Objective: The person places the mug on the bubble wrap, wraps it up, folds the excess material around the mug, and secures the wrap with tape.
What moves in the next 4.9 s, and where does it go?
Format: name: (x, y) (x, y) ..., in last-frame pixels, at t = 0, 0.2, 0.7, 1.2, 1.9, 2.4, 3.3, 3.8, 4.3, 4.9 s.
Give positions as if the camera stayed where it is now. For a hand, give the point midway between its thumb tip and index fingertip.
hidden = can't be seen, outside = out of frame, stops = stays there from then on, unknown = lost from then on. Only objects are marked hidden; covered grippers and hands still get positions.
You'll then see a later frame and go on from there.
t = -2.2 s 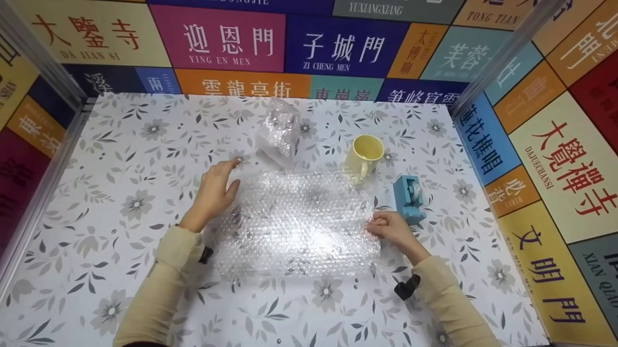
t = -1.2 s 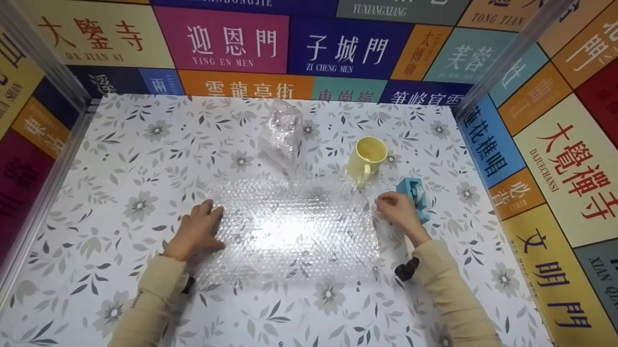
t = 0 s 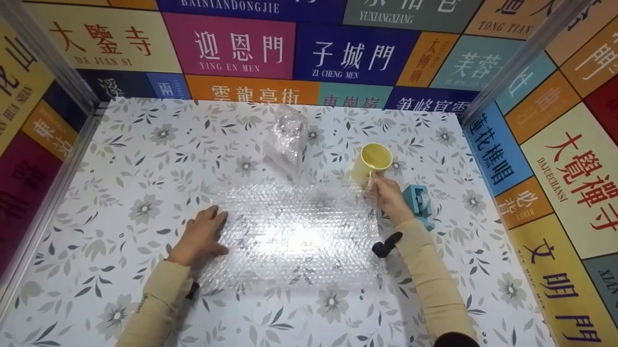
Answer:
yellow mug: (372, 165) (372, 164) (376, 163) (387, 151) (375, 161) (352, 178) (312, 212) (306, 223) stops
left hand: (233, 227) (233, 226) (233, 226) (234, 226) (236, 224) (241, 221) (244, 220) (244, 220) (242, 221) (221, 249)
right hand: (375, 172) (376, 172) (385, 175) (397, 164) (394, 178) (375, 193) (338, 222) (332, 233) (332, 235) (342, 222)

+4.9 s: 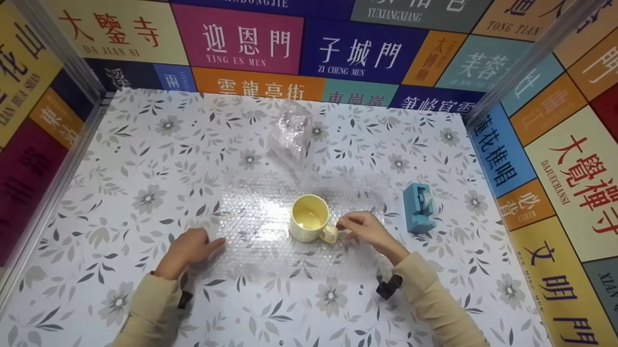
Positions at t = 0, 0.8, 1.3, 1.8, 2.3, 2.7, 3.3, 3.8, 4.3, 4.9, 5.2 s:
clear bubble wrap sheet: (303, 228) (304, 228) (306, 227) (314, 226) (322, 224) (329, 222) stops
left hand: (223, 240) (229, 243) (237, 229) (254, 212) (281, 201) (307, 194) (321, 202) (308, 223) stops
right hand: (344, 218) (370, 212) (386, 212) (393, 214) (395, 217) (395, 218) (397, 219) (398, 220) (397, 220) (393, 208) (390, 194)

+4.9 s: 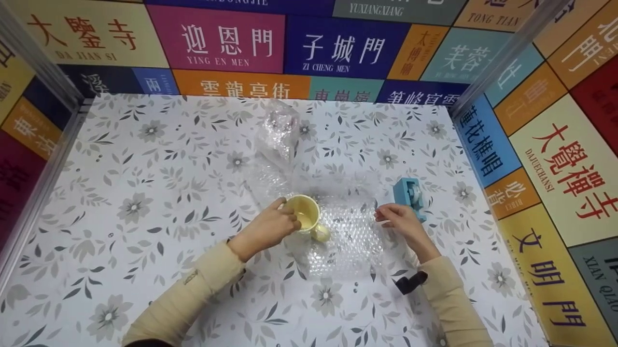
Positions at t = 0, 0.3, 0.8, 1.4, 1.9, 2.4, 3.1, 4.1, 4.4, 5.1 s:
clear bubble wrap sheet: (322, 221) (321, 220) (321, 220) (321, 218) (320, 217) (319, 216) (313, 217) (305, 216) stops
right hand: (383, 204) (380, 190) (382, 180) (373, 187) (372, 182) (365, 181) (349, 193) (330, 211) (324, 216) (312, 212)

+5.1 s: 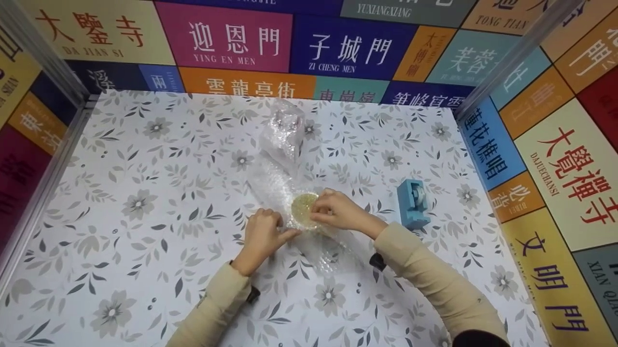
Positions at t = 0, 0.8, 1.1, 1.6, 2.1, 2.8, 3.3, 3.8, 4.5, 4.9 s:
clear bubble wrap sheet: (306, 214) (305, 214) (304, 214) (305, 214) (298, 210) (290, 210) (290, 212) (292, 213) stops
left hand: (296, 226) (296, 227) (297, 227) (297, 228) (301, 231) (260, 200) (259, 203) (259, 202) (268, 199) (277, 204)
right hand: (317, 212) (322, 210) (326, 204) (323, 206) (324, 198) stops

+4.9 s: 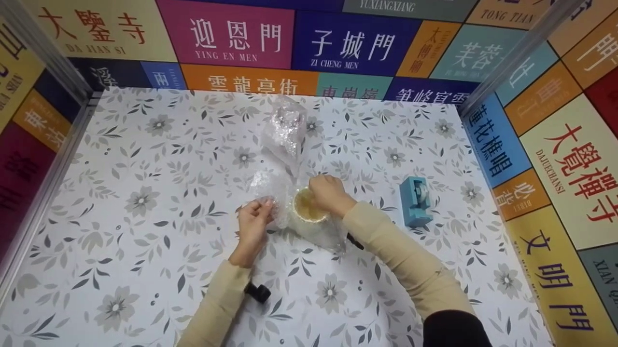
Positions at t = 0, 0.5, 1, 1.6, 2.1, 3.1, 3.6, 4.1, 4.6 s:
clear bubble wrap sheet: (296, 210) (306, 214) (300, 211) (293, 209) (297, 210) (309, 213) (311, 212) (318, 214) (327, 218)
left hand: (278, 201) (293, 207) (283, 200) (278, 198) (290, 206) (292, 200) (299, 197) stops
right hand: (322, 192) (320, 193) (321, 193) (319, 192) (320, 192) (319, 192) (320, 192) (330, 189) (356, 199)

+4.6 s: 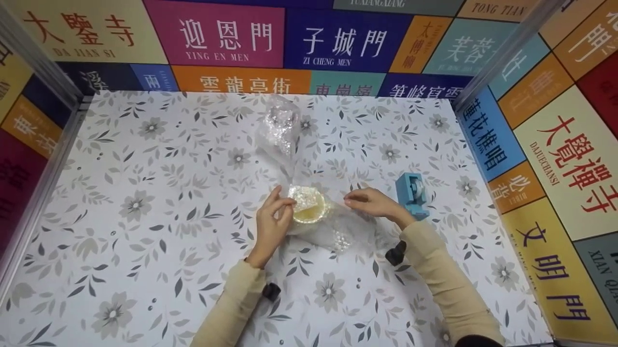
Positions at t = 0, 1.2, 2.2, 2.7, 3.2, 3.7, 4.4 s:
right hand: (352, 196) (377, 219) (371, 198) (362, 200) (354, 200) (345, 200) (339, 203)

